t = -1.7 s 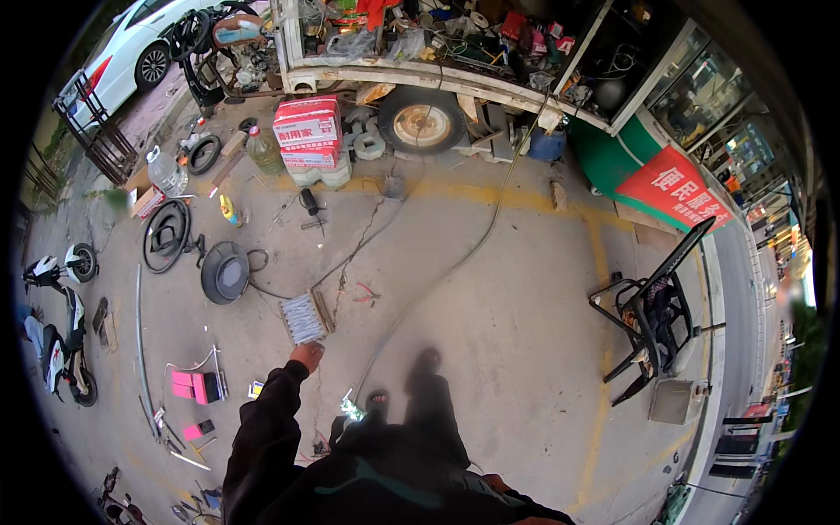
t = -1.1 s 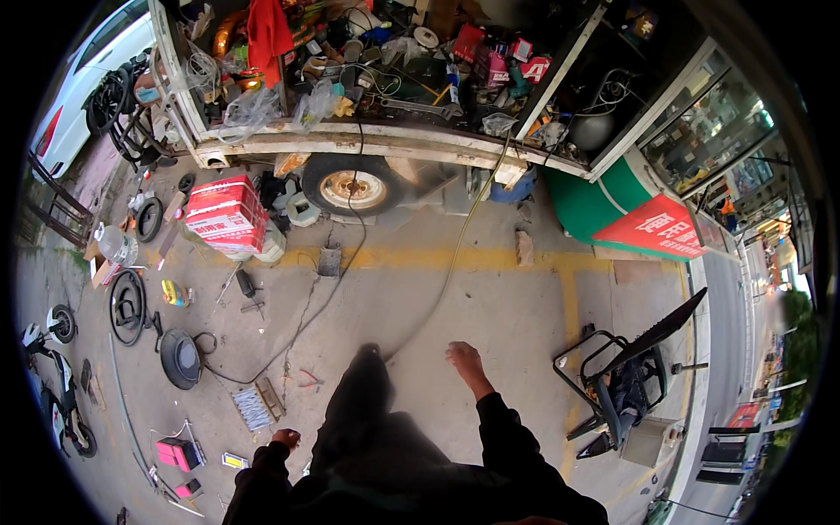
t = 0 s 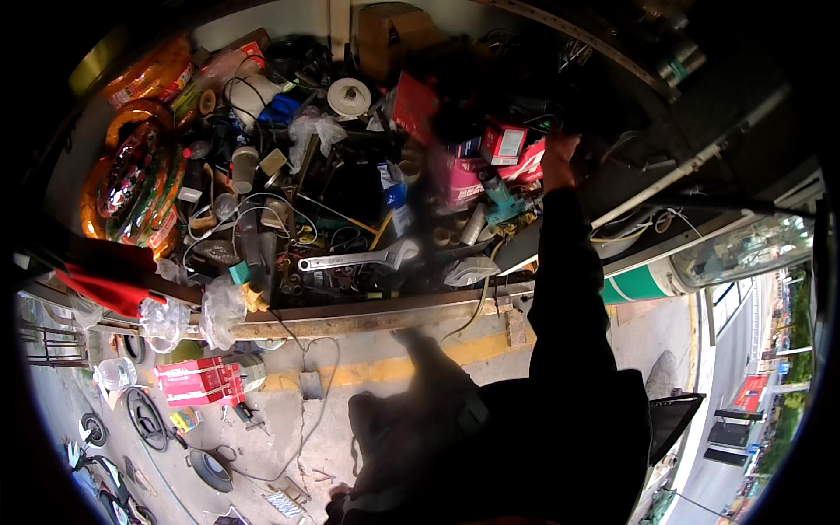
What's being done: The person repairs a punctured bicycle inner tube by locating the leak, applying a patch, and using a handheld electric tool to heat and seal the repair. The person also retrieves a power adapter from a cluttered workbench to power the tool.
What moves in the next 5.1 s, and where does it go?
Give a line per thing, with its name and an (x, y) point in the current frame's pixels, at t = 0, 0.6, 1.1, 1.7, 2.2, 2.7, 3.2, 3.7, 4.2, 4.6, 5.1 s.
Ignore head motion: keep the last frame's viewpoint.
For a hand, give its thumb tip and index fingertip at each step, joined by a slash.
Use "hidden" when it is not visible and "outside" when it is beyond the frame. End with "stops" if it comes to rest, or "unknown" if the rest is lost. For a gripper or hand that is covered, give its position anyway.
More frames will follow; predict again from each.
black charger with coiled cables and red clips: hidden hidden hidden hidden hidden hidden (360, 149) (335, 202) (317, 191) (257, 225) (189, 313)
small red box with white label: (504, 143) (504, 143) (504, 143) (504, 143) (504, 143) (504, 143) (504, 143) (504, 143) (509, 171) (508, 120) (518, 104)
left hand: (344, 470)/(346, 473) (333, 398)/(334, 396) (399, 196)/(388, 171) (401, 141)/(400, 123) (403, 122)/(401, 108) (384, 83)/(377, 75) (335, 134)/(316, 118) (234, 228)/(230, 207) (128, 237)/(133, 179) (38, 352)/(44, 228) unknown
right hand: (543, 127)/(564, 126) (529, 117)/(533, 105) (537, 119)/(541, 120) (536, 134)/(538, 137) (545, 154)/(539, 154) (525, 104)/(515, 106) (490, 70)/(453, 72) (413, 133)/(429, 114) (524, 166)/(523, 172) (529, 122)/(529, 130) (438, 146)/(443, 115)

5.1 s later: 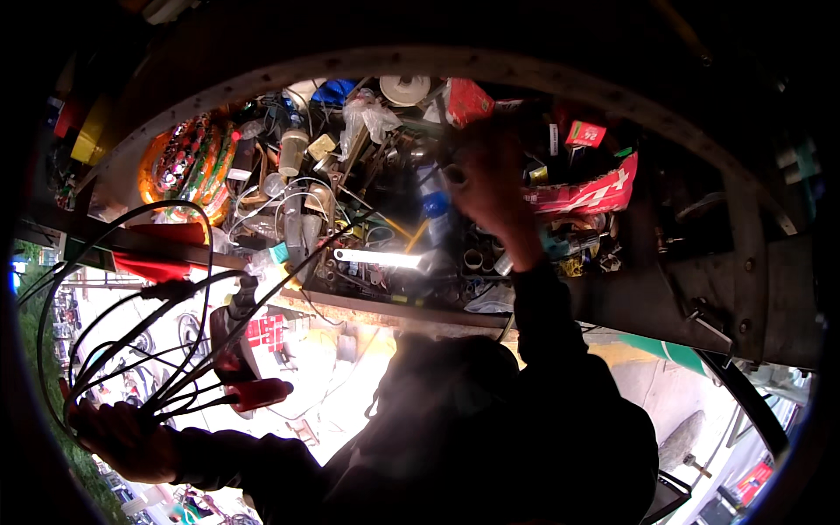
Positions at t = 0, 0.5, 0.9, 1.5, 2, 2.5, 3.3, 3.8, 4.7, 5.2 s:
black charger with coiled cables and red clips: (184, 341) (189, 388) (207, 432) (313, 446) (330, 472) (346, 490) (348, 481) (370, 459) (309, 443) (277, 435)
black ribbed power adapter with cord: hidden hidden (245, 389) (294, 480) (322, 517) (407, 448) (397, 482) (258, 482) (298, 421) (313, 400)
left hand: (85, 439)/(70, 399) (114, 461)/(107, 442) (191, 465)/(187, 452) (285, 470)/(288, 454) (342, 498)/(353, 475) (360, 507)/(361, 482) (367, 508)/(370, 488) (366, 462)/(374, 462) (316, 450)/(318, 451) (290, 445)/(289, 444)
right hand: (468, 171)/(473, 135) (414, 66)/(428, 63) (237, 463)/(232, 444) (283, 518)/(282, 506) (308, 500)/(306, 498) (394, 431)/(400, 429) (199, 240)/(200, 248) (140, 354)/(136, 343) (259, 330)/(268, 333) (327, 398)/(327, 402)

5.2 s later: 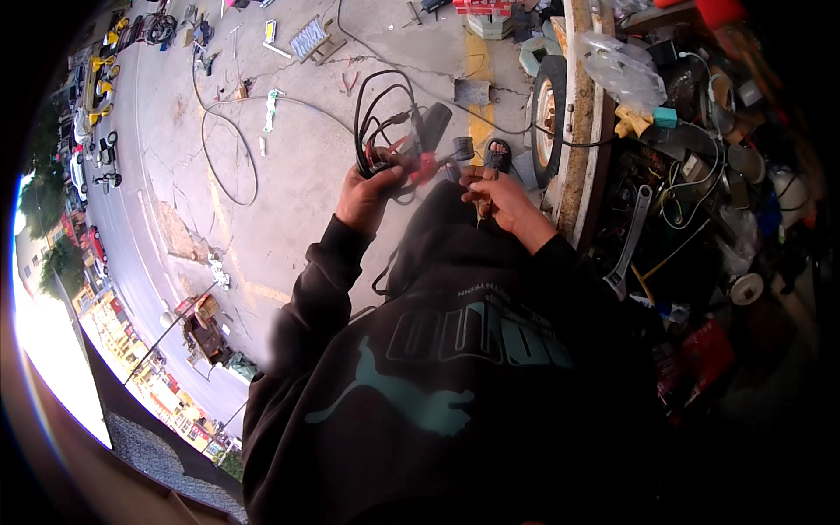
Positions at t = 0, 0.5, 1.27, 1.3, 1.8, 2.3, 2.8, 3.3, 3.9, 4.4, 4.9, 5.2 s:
black charger with coiled cables and red clips: (400, 135) (370, 142) (332, 167) (330, 167) (346, 156) (335, 164) (356, 163) (371, 174) (390, 160) (407, 147) (323, 144) (328, 174)
black ribbed power adapter with cord: (459, 150) (444, 138) (456, 146) (457, 144) (431, 92) (432, 123) (454, 145) (477, 151) (366, 119) (328, 126) (305, 167) (377, 167)
left hand: (395, 170)/(394, 163) (358, 160)/(353, 150) (311, 180)/(312, 163) (308, 179)/(307, 163) (336, 151)/(337, 159) (317, 176)/(319, 177) (335, 176)/(344, 169) (347, 192)/(353, 188) (392, 167)/(410, 184) (393, 137)/(396, 139) (324, 173)/(326, 169) (320, 192)/(326, 187)
right hand: (475, 181)/(464, 175) (419, 179)/(420, 178) (490, 143)/(490, 165) (492, 143)/(492, 167) (497, 133)/(511, 171) (469, 146)/(475, 152) (468, 163)/(466, 169) (533, 178)/(528, 195) (465, 172)/(436, 184) (541, 258)/(517, 257) (359, 152)/(354, 158) (361, 159)/(364, 166)

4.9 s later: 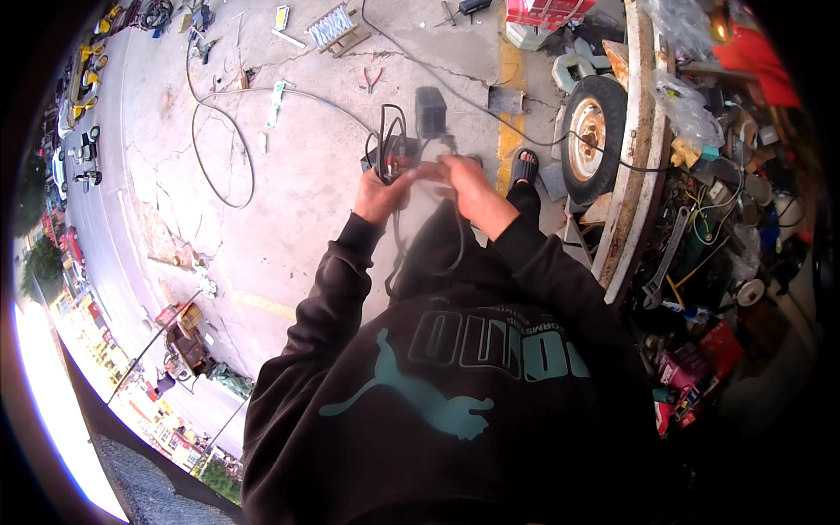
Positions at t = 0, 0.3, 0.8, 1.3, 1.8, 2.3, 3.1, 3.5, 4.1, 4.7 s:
black charger with coiled cables and red clips: (413, 138) (411, 175) (474, 180) (529, 174) (650, 200) (650, 240) (515, 243) (512, 252) (461, 193) (533, 271)
black ribbed power adapter with cord: (373, 163) (454, 171) (730, 321) hidden hidden hidden hidden hidden hidden hidden
left hand: (416, 173)/(413, 169) (402, 196)/(404, 190) (460, 172)/(450, 181) (513, 175)/(508, 170) (640, 205)/(622, 179) (648, 215)/(639, 214) (535, 270)/(532, 217) (472, 240)/(496, 229) (402, 200)/(424, 183) (476, 276)/(495, 259)
right hand: (446, 153)/(435, 159) (441, 161)/(437, 169) (707, 398)/(709, 374) (690, 422)/(688, 421) (670, 302)/(676, 289) (559, 239)/(562, 211) (544, 268)/(532, 252) (584, 252)/(573, 240) (590, 243)/(575, 242) (558, 218)/(601, 165)

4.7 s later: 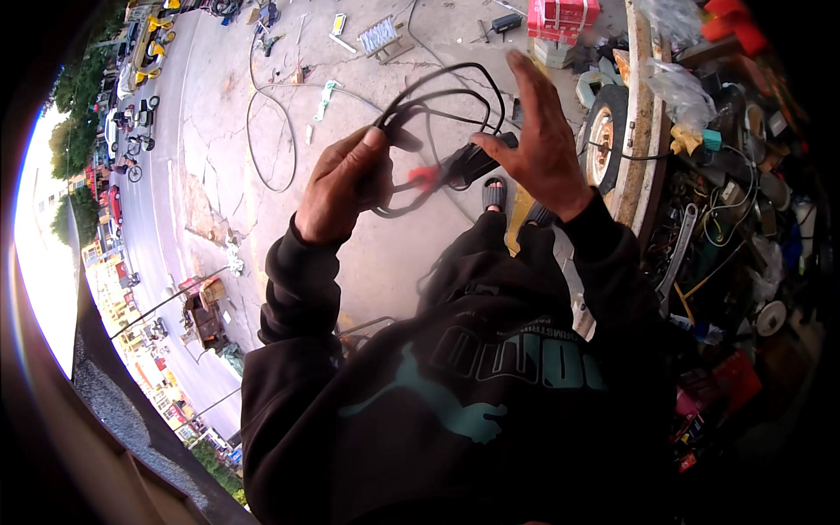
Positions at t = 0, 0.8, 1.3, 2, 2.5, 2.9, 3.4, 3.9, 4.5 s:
black charger with coiled cables and red clips: (440, 147) (434, 185) (463, 205) (436, 174) (436, 162) (464, 173) (509, 156) (485, 93) (527, 86)
left hand: (371, 125)/(409, 139) (431, 178)/(422, 165) (436, 197)/(470, 208) (376, 179)/(390, 187) (363, 144)/(375, 159) (342, 146)/(353, 150) (504, 107)/(528, 112) (503, 51)/(507, 40) (530, 130)/(537, 136)
right hand: (487, 128)/(508, 67) (442, 216)/(432, 239) (450, 245)/(444, 252) (599, 179)/(582, 200) (582, 195)/(580, 210) (598, 214)/(597, 196) (527, 268)/(520, 250) (517, 270)/(519, 266) (552, 100)/(527, 104)

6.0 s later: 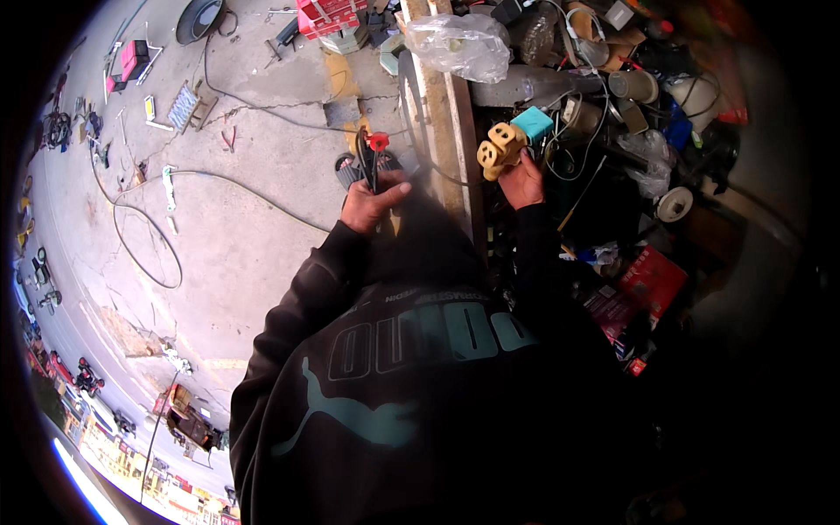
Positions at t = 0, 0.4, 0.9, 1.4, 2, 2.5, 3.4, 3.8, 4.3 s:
black charger with coiled cables and red clips: (371, 157) (388, 162) (400, 167) (394, 163) (405, 166) (392, 159) (249, 214) (217, 224) (249, 185)
yellow power socket with teal plug: (507, 146) (468, 173) (463, 178) (452, 177) (455, 183) (464, 186) (496, 120) (479, 119) (479, 119)
left hand: (406, 187)/(406, 181) (421, 180)/(423, 180) (422, 187)/(422, 191) (417, 186)/(415, 191) (425, 191)/(417, 201) (404, 174)/(405, 184) (230, 221)/(249, 217) (214, 230)/(219, 214) (254, 204)/(262, 195)
right hand: (526, 150)/(510, 135) (490, 167)/(475, 153) (482, 179)/(469, 158) (466, 184)/(461, 161) (466, 192)/(461, 171) (478, 189)/(472, 174) (507, 126)/(503, 139) (315, 207)/(314, 218) (284, 177)/(280, 183)

